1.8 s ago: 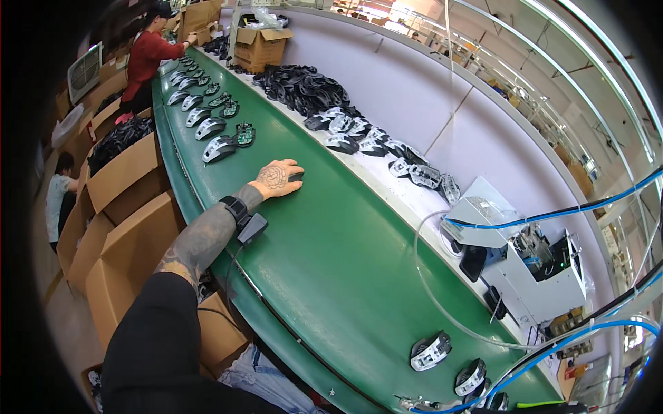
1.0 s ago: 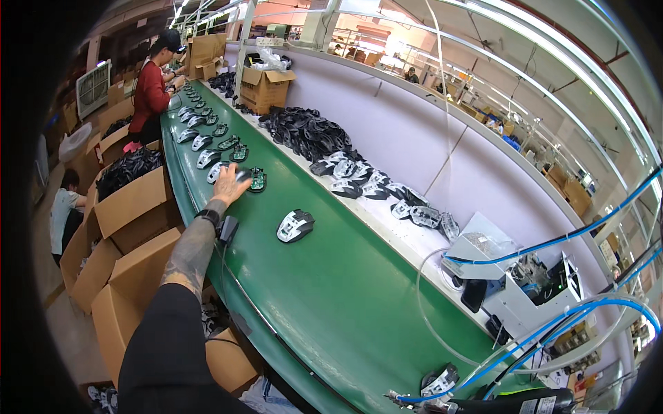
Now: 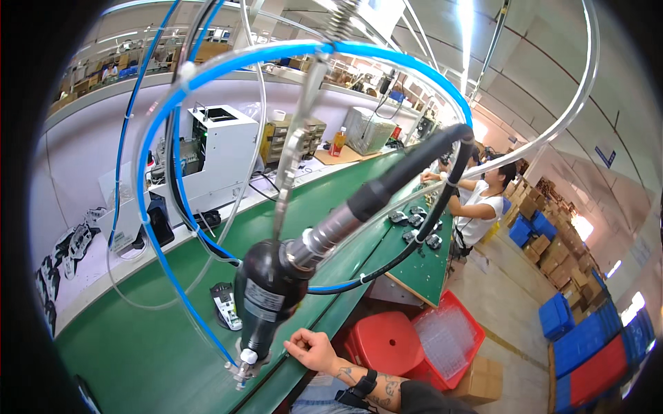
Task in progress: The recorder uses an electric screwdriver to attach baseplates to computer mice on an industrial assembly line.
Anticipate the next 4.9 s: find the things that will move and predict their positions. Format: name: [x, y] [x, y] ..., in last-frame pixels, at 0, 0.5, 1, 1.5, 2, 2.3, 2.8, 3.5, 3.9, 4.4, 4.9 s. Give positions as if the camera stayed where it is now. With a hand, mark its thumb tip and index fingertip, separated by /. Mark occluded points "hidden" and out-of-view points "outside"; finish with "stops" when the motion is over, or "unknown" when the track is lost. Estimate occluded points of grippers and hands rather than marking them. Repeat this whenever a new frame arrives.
black electric screwdriver: [267, 295] [267, 295] [215, 259] [206, 216] [214, 253] [212, 265] [213, 276] [211, 263] [223, 270] [206, 304] [222, 300]
black and silver computer mouse: hidden hidden hidden [174, 338] [175, 353] [181, 354] [179, 359] [169, 353] [158, 353] [151, 351] [153, 349]
right hand: [288, 341]/[295, 344] [284, 364]/[317, 298] [191, 272]/[183, 243] [176, 228]/[178, 207] [216, 209]/[208, 192] [219, 220]/[209, 201] [218, 236]/[213, 217] [211, 224]/[206, 200] [234, 220]/[221, 196] [213, 265]/[200, 237] [247, 251]/[225, 226]

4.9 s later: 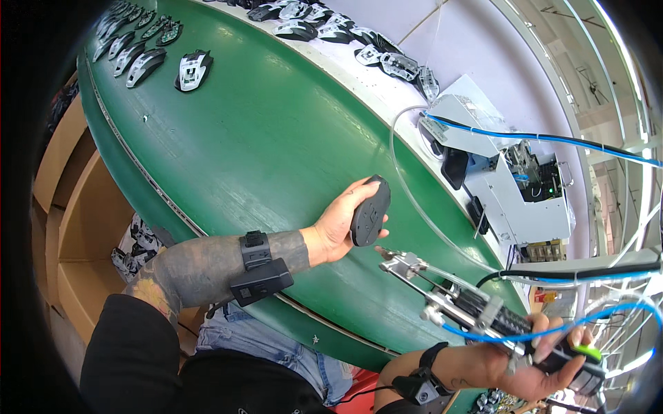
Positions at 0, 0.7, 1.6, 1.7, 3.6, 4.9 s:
black electric screwdriver: [508, 328] [493, 323] [525, 341] [545, 344] [559, 269] [541, 304]
black and silver computer mouse: [370, 211] [375, 226] [366, 181] [367, 180] [445, 296] [445, 296]
black and silver computer mouse: [193, 70] [193, 70] [193, 70] [193, 70] [301, 115] [432, 286]
left hand: [372, 184]/[382, 186] [379, 199]/[391, 194] [395, 197]/[393, 172] [387, 196]/[389, 164] [289, 114]/[290, 90] [389, 230]/[406, 232]
right hand: [579, 363]/[587, 335] [567, 362]/[578, 328] [579, 372]/[594, 334] [574, 356]/[586, 319] [559, 273]/[558, 266] [590, 325]/[569, 281]

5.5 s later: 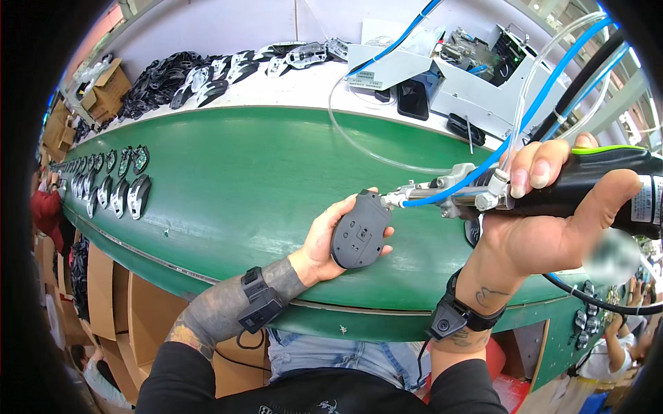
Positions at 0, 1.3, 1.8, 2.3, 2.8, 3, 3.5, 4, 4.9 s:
black electric screwdriver: [539, 190] [500, 193] [497, 217] [472, 221] [502, 259] [498, 248] [542, 210] [540, 204] [556, 197]
black and silver computer mouse: [359, 230] [343, 202] [355, 205] [368, 207] [432, 247] stops
black and silver computer mouse: [138, 197] [138, 197] [138, 197] [138, 197] [138, 197] [138, 197] [138, 149] [170, 160] [359, 209]
left hand: [350, 196]/[379, 196] [327, 172]/[349, 165] [335, 178]/[351, 171] [342, 179]/[361, 173] [346, 171]/[369, 163] [288, 171]/[271, 142] [155, 132]/[143, 137] [196, 157]/[193, 144] [345, 177]/[377, 174]
right hand: [633, 196]/[575, 136] [614, 184]/[524, 119] [645, 221]/[578, 146] [628, 234]/[541, 147] unknown

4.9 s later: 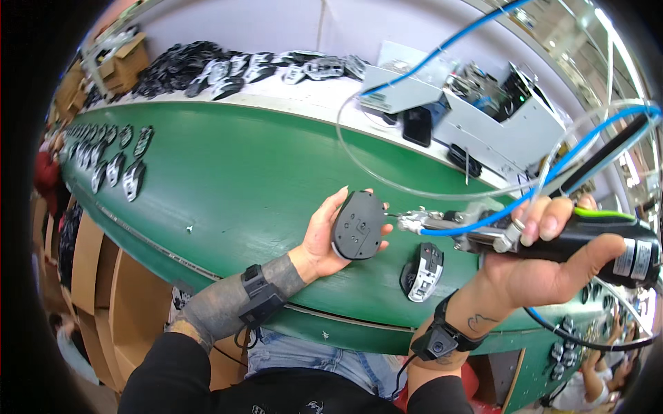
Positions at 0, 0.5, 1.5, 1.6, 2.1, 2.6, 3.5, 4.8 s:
black electric screwdriver: [539, 236] [516, 228] [526, 228] [526, 226] [518, 241] [526, 243] [503, 228] [496, 231]
black and silver computer mouse: [357, 226] [355, 241] [349, 231] [349, 231] [334, 209] [318, 194] [335, 210] [346, 219]
left hand: [347, 193]/[376, 195] [354, 216]/[379, 211] [347, 205]/[371, 193] [347, 206]/[372, 194] [331, 184]/[346, 180] [315, 169]/[331, 164] [327, 180]/[349, 175] [341, 195]/[361, 198]
right hand: [621, 258]/[587, 192] [610, 248]/[562, 186] [610, 245]/[574, 181] [608, 242]/[572, 178] [616, 254]/[570, 189] [630, 266]/[580, 194] [600, 234]/[529, 165] [593, 246]/[519, 168]

